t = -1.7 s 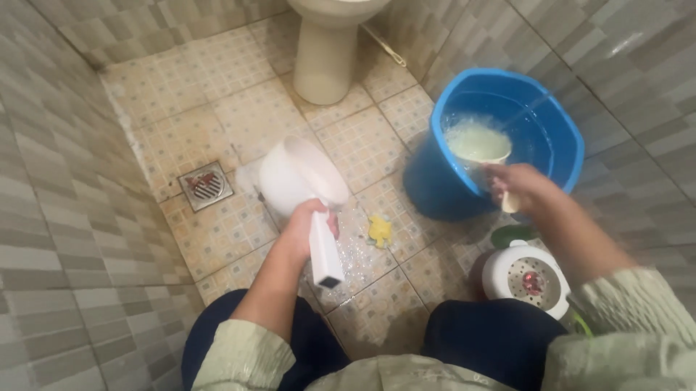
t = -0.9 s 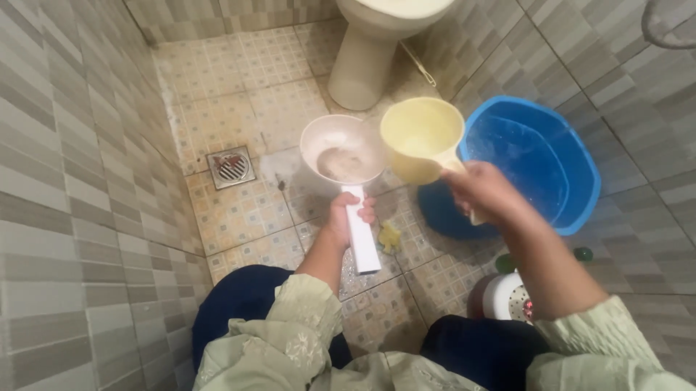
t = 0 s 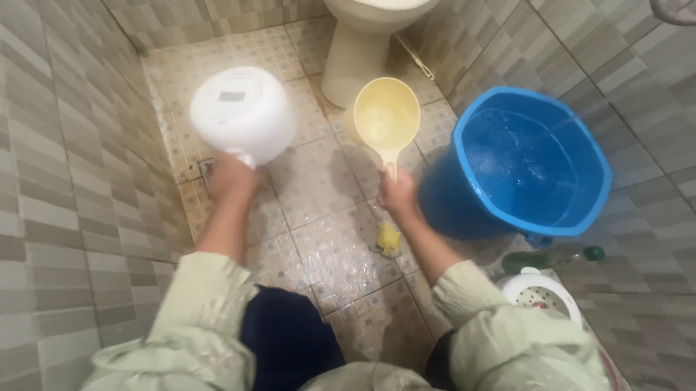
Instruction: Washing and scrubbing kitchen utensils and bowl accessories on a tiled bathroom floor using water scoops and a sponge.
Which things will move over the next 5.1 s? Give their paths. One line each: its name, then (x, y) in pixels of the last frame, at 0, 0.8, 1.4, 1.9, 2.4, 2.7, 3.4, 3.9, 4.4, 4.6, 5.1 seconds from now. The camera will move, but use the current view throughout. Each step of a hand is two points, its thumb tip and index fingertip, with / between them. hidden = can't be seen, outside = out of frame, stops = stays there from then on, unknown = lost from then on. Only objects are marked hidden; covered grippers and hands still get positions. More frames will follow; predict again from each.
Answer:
white pot with long handle: (242, 116) (218, 126) (265, 170) (286, 172) (288, 169) (291, 169) (311, 169) (311, 169) (306, 183) (288, 156) (311, 154)
pale yellow water scoop: (386, 117) (369, 72) (340, 125) (344, 136) (345, 130) (370, 110) (386, 98) (355, 116) (372, 128) (370, 127) (365, 117)
left hand: (257, 174)/(240, 163) (231, 190)/(218, 175) (276, 207)/(267, 201) (290, 215)/(286, 207) (289, 211)/(286, 205) (285, 200)/(286, 206) (279, 177)/(300, 191) (292, 163)/(309, 163) (307, 187)/(309, 196) (297, 199)/(287, 191) (296, 207)/(296, 192)
right hand: (383, 165)/(385, 176) (359, 138)/(361, 146) (346, 174)/(355, 173) (346, 182)/(357, 178) (350, 177)/(358, 173) (360, 162)/(363, 167) (369, 152)/(373, 151) (355, 171)/(366, 163) (371, 171)/(375, 172) (373, 171)/(378, 170) (367, 167)/(379, 163)

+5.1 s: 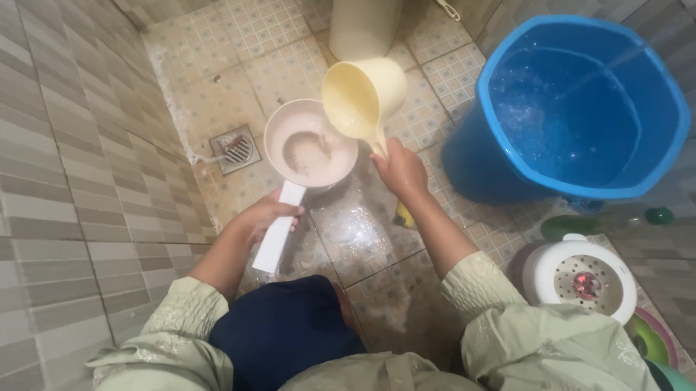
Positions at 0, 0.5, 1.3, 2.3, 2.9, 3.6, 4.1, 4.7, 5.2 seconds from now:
white pot with long handle: (310, 149) (332, 157) (278, 135) (315, 120) (267, 127) (247, 105) (317, 91) (424, 157) (444, 187)
pale yellow water scoop: (362, 99) (368, 80) (416, 63) (434, 59) (451, 75) (444, 76) (493, 97) (551, 99) (551, 99)
left hand: (301, 211)/(302, 192) (308, 226)/(316, 199) (233, 181)/(233, 167) (292, 201)/(303, 175) (246, 185)/(239, 168) (250, 181)/(241, 163) (320, 183)/(313, 162) (377, 230)/(383, 211) (378, 252)/(389, 231)
right hand: (372, 156)/(386, 149) (378, 143)/(388, 133) (396, 135)/(404, 133) (411, 129)/(420, 119) (416, 138)/(426, 137) (432, 146)/(446, 132) (516, 187)/(527, 154) (427, 174)/(420, 158) (427, 188)/(423, 182)

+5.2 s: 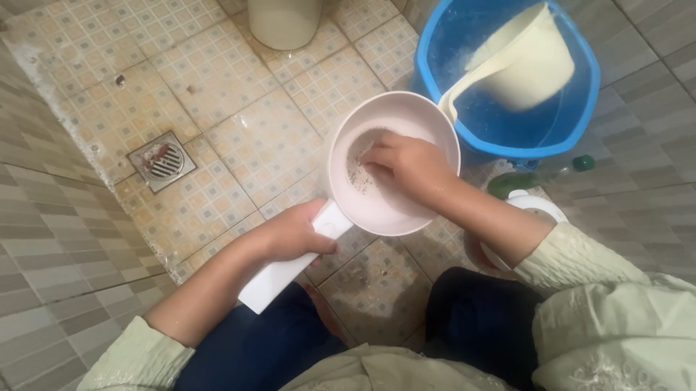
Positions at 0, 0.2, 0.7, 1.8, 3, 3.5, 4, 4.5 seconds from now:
white pot with long handle: (389, 166) (393, 169) (383, 162) (378, 158) (379, 163) (382, 166) stops
right hand: (372, 171)/(367, 165) (376, 175)/(372, 167) (403, 171)/(403, 168) (399, 178)/(394, 174) (402, 176)/(392, 166) (399, 174)/(392, 164) (403, 173)/(393, 165) (396, 170)/(384, 161)

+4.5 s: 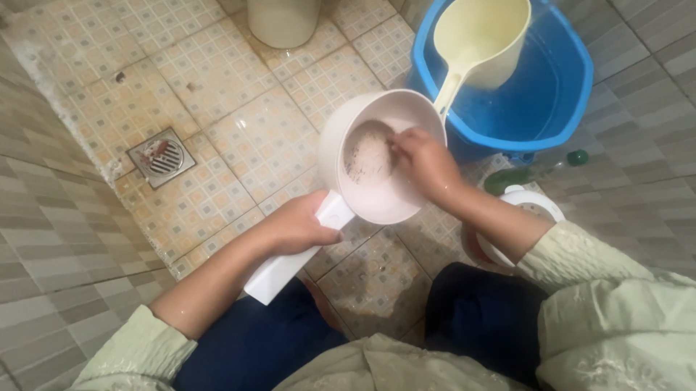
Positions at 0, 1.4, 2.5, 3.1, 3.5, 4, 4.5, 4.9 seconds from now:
white pot with long handle: (382, 159) (382, 158) (384, 158) (385, 162) (384, 159) (385, 160) (357, 144) (361, 137)
pale yellow water scoop: (482, 41) (482, 41) (482, 41) (482, 41) (482, 41) (482, 41) (472, 29) (501, 16)
left hand: (338, 237)/(340, 205) (340, 237)/(341, 208) (339, 237)/(342, 208) (339, 239)/(340, 208) (338, 238)/(339, 209) (341, 239)/(342, 209) (328, 220)/(332, 204) (335, 212)/(338, 196)
right hand: (394, 158)/(383, 149) (376, 161)/(370, 146) (368, 160)/(361, 154) (367, 165)/(360, 162) (368, 161)/(361, 156) (369, 164)/(361, 162) (442, 90)/(478, 74) (471, 105)/(474, 87)

